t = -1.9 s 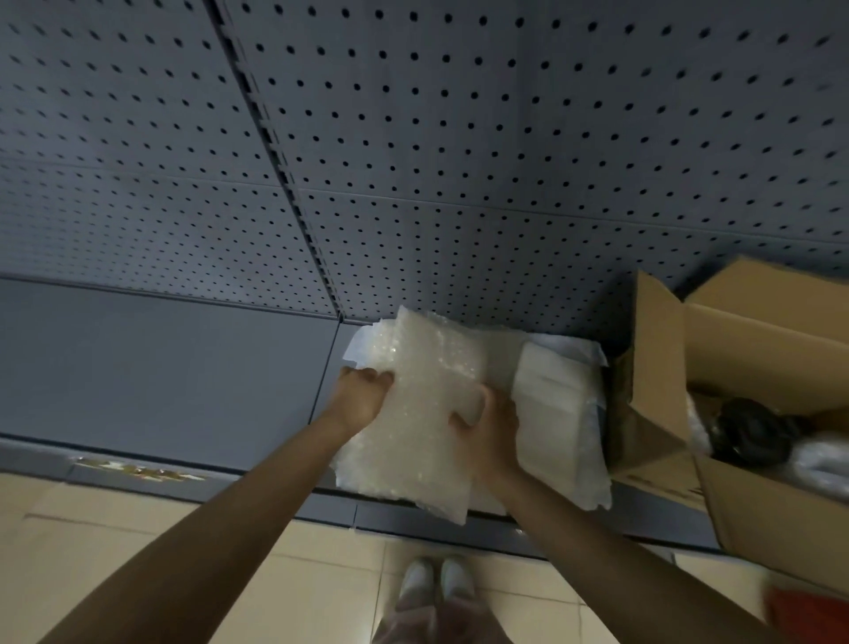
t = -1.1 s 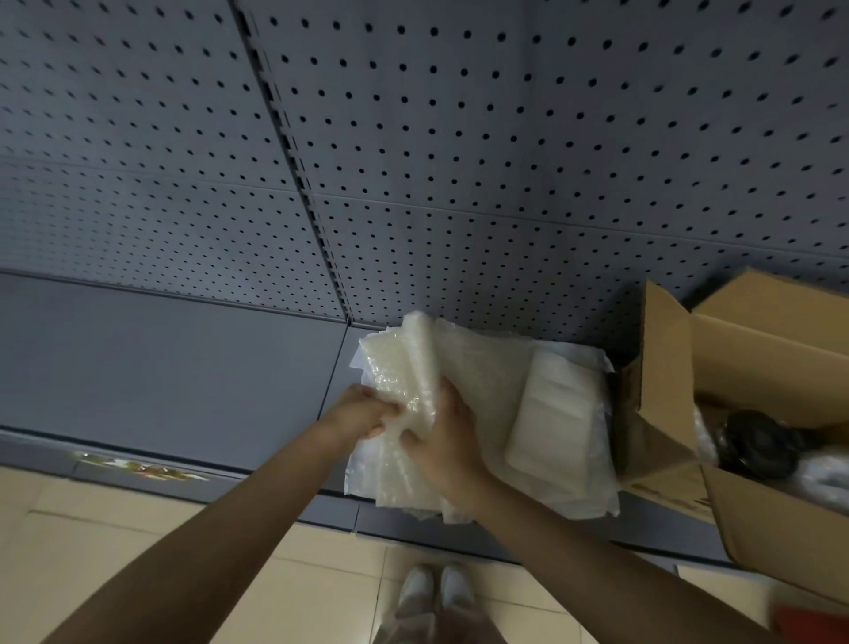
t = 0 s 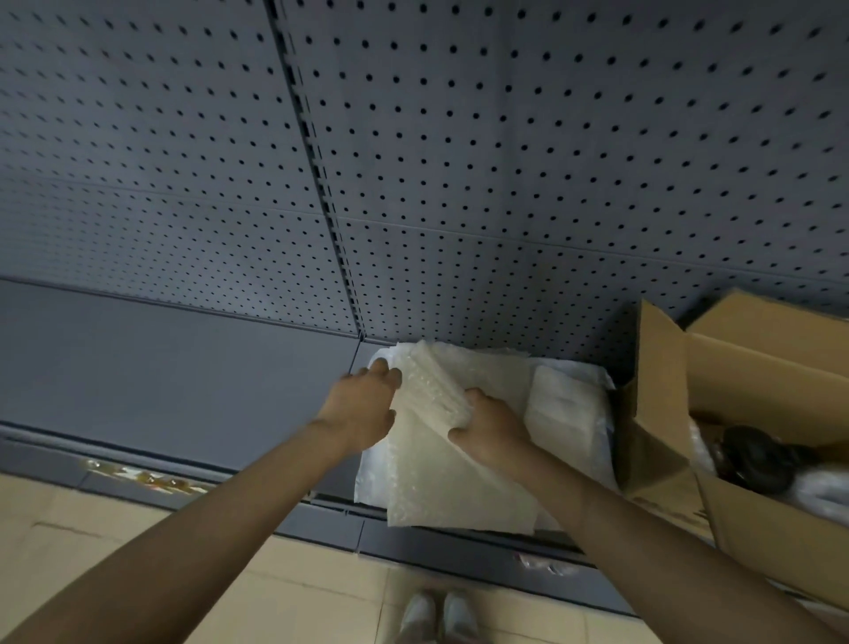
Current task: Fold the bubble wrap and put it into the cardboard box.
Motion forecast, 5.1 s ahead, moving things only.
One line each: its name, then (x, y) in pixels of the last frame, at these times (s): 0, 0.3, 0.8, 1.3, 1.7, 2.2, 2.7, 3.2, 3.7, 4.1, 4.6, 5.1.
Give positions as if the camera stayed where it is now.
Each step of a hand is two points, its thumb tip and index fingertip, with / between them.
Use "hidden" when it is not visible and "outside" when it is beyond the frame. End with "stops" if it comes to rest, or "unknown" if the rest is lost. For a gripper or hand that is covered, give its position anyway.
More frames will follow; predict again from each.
bubble wrap sheet: (430, 393) (456, 421) (553, 410) outside (789, 481) (773, 503) (745, 504) (715, 508) (718, 496) (750, 491) (774, 493) (774, 493)
left hand: (395, 405)/(399, 373) (416, 441)/(460, 373) (518, 443)/(577, 351) (848, 442)/outside (779, 455)/(796, 435) (759, 478)/(766, 458) (732, 486)/(731, 459) (705, 471)/(702, 461) (720, 464)/(722, 457) (736, 442)/(737, 431) (620, 423)/(625, 385) (416, 429)/(423, 390)
right hand: (450, 428)/(462, 397) (473, 447)/(467, 413) (620, 445)/(600, 362) outside outside outside outside/(813, 471) (820, 511)/(774, 489) (841, 523)/(799, 498) outside (763, 453)/(736, 442) (575, 433)/(551, 403)

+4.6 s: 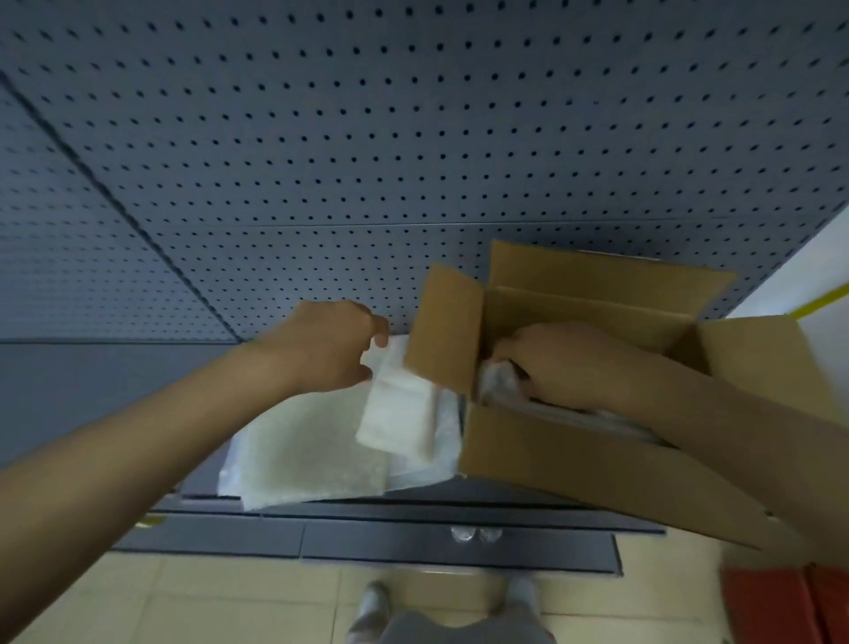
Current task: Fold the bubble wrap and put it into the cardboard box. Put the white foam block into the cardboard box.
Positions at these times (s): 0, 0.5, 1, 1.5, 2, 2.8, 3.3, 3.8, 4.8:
white foam block: (399, 405) (399, 405) (399, 405) (401, 389) (408, 392) (267, 382) (193, 400) (265, 349) (690, 326)
left hand: (374, 368)/(390, 336) (200, 404)/(217, 370) (242, 439)/(249, 413) (285, 450)/(290, 433) (288, 451)/(294, 428) (296, 409)/(294, 324) (231, 417)/(238, 371) (314, 362)/(324, 315) (603, 391)/(601, 352)
right hand: (510, 375)/(498, 371) (335, 383)/(325, 362) (361, 424)/(366, 404) (387, 421)/(401, 405) (401, 409)/(436, 390) (275, 381)/(298, 336) (236, 413)/(254, 369) (311, 354)/(336, 336) (702, 320)/(682, 296)

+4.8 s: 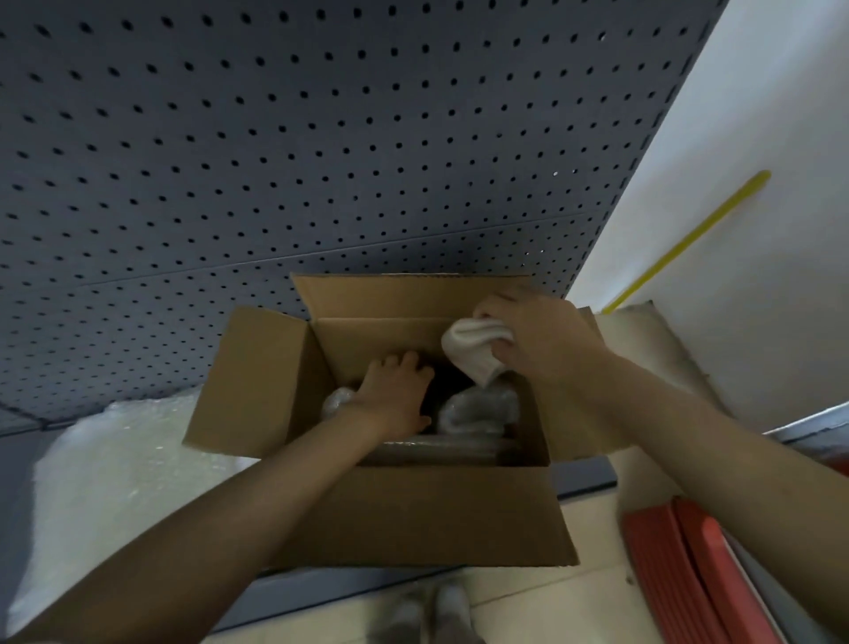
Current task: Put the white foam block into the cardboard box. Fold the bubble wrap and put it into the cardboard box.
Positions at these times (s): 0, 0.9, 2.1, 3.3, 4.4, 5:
white foam block: (475, 348) (464, 390) (466, 401) (472, 390) stops
bubble wrap sheet: (133, 485) (133, 485) (133, 485) (133, 485) (140, 495) (69, 473)
left hand: (432, 415)/(432, 370) (401, 433)/(447, 395) (383, 399)/(408, 360) outside (72, 528)/(70, 491) (1, 473)/(35, 469)
right hand: (494, 335)/(478, 311) (471, 375)/(463, 372) (488, 401)/(486, 415) (63, 493)/(105, 460) (166, 485)/(196, 478) (43, 474)/(49, 467)

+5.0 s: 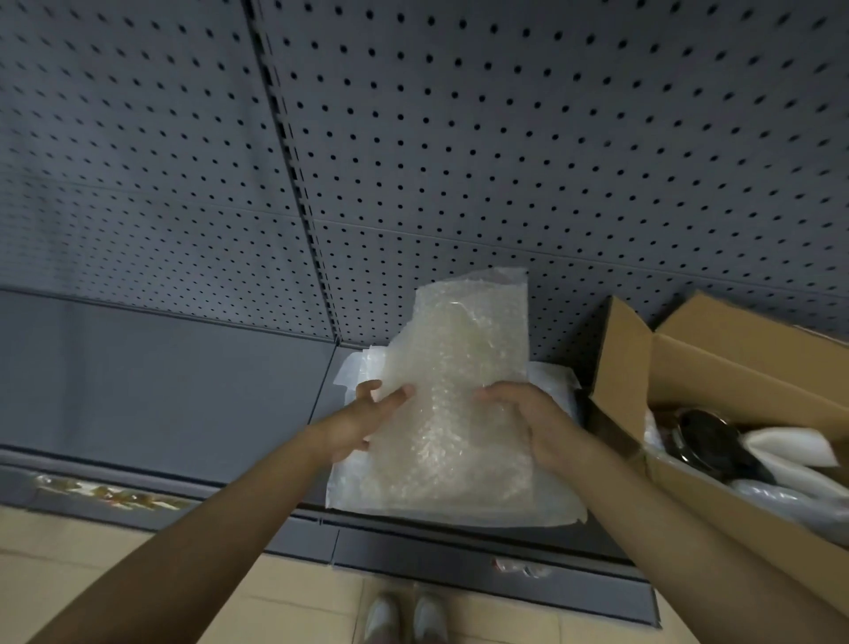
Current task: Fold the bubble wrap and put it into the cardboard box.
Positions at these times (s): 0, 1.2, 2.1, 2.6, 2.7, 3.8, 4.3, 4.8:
bubble wrap sheet: (454, 398) (430, 401) (396, 388) (393, 360) (409, 314) (808, 359) (765, 358) (707, 391)
left hand: (412, 380)/(389, 382) (428, 404)/(435, 381) (371, 411)/(383, 354) (366, 360)/(390, 315) (373, 319)/(384, 264) (833, 471)/(835, 448) (764, 489)/(781, 447) (754, 482)/(783, 457)
right hand: (472, 395)/(468, 390) (429, 404)/(425, 382) (454, 398)/(476, 312) (445, 358)/(430, 315) (467, 311)/(448, 255) outside (829, 369)/(801, 345) (782, 426)/(761, 399)

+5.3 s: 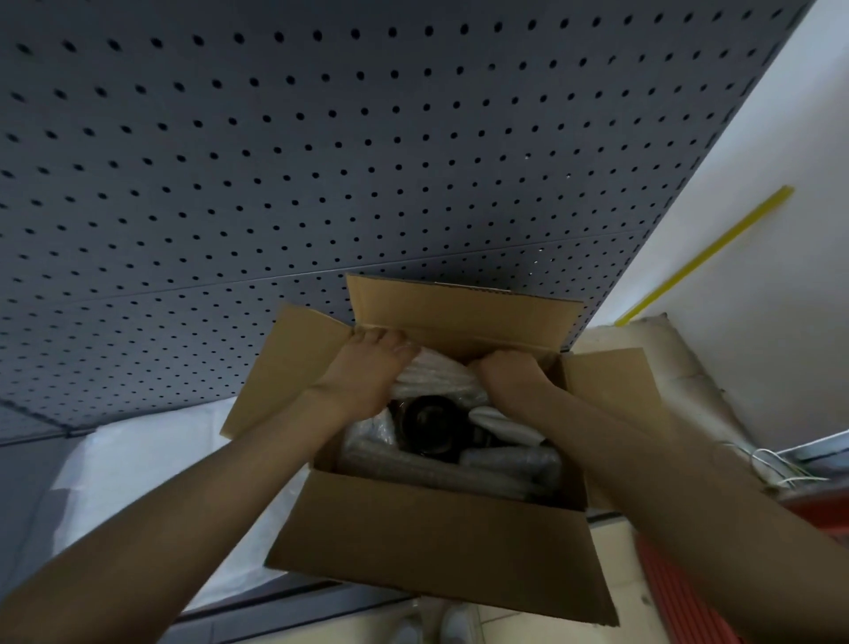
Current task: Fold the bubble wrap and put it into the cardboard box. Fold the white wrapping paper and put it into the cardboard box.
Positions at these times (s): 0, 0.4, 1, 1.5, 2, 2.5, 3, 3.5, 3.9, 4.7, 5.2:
bubble wrap sheet: (434, 376) (439, 379) (435, 391) (439, 388) (420, 398) stops
white wrapping paper: (166, 458) (166, 458) (166, 458) (166, 458) (166, 458) (166, 458) (166, 458) (166, 458) (170, 512) (88, 534) (74, 540)
left hand: (384, 383)/(419, 338) (385, 364)/(413, 347) (395, 374)/(397, 378) (391, 381)/(393, 383) (331, 365)/(320, 378) (98, 477)/(134, 437) outside (4, 547)/(33, 538) (87, 542)/(120, 517) outside/(22, 543) (5, 597)/(14, 539)
right hand: (486, 376)/(476, 372) (485, 383)/(461, 352) (479, 393)/(476, 397) (480, 393)/(474, 375) (462, 388)/(454, 375) (343, 442)/(347, 432) (140, 515)/(132, 496) (146, 525)/(150, 493) (223, 525)/(232, 505) (97, 586)/(133, 532) (163, 530)/(176, 495)

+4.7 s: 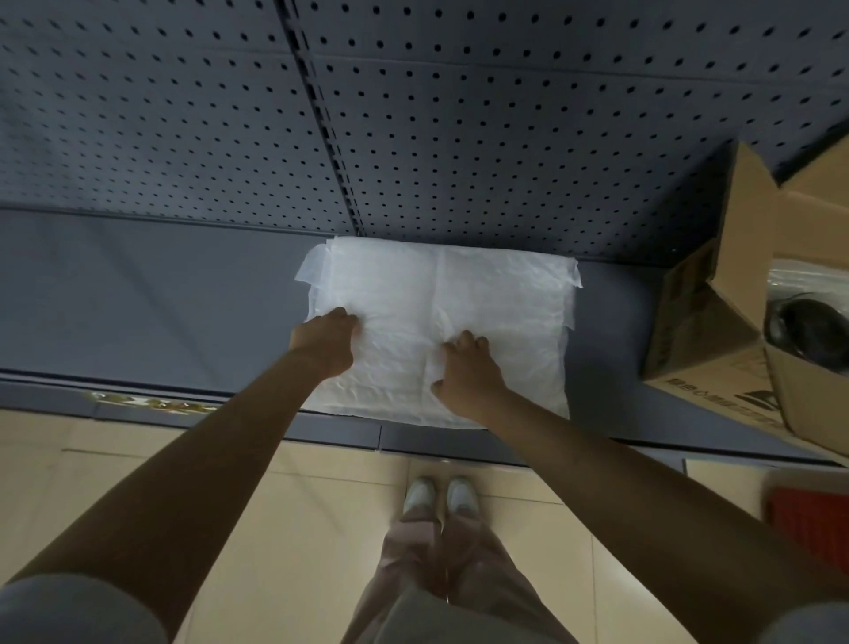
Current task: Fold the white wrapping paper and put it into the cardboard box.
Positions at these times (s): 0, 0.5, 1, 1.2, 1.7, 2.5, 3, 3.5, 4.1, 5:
white wrapping paper: (438, 332) (429, 331) (436, 330) (444, 328) (413, 363) (436, 369) (442, 359) (445, 222) (774, 191) outside
left hand: (343, 347)/(353, 323) (353, 363)/(348, 318) (368, 377)/(363, 335) (391, 395)/(392, 356) (300, 342)/(304, 343) (358, 351)/(336, 328) (351, 349)/(356, 338) (296, 206)/(302, 211) (698, 110)/(667, 117) outside
right hand: (432, 378)/(446, 342) (496, 349)/(502, 321) (528, 354)/(532, 344) (531, 313)/(538, 293) (428, 403)/(413, 370) (511, 376)/(535, 365) (525, 367)/(519, 366) (585, 225)/(585, 236) outside outside

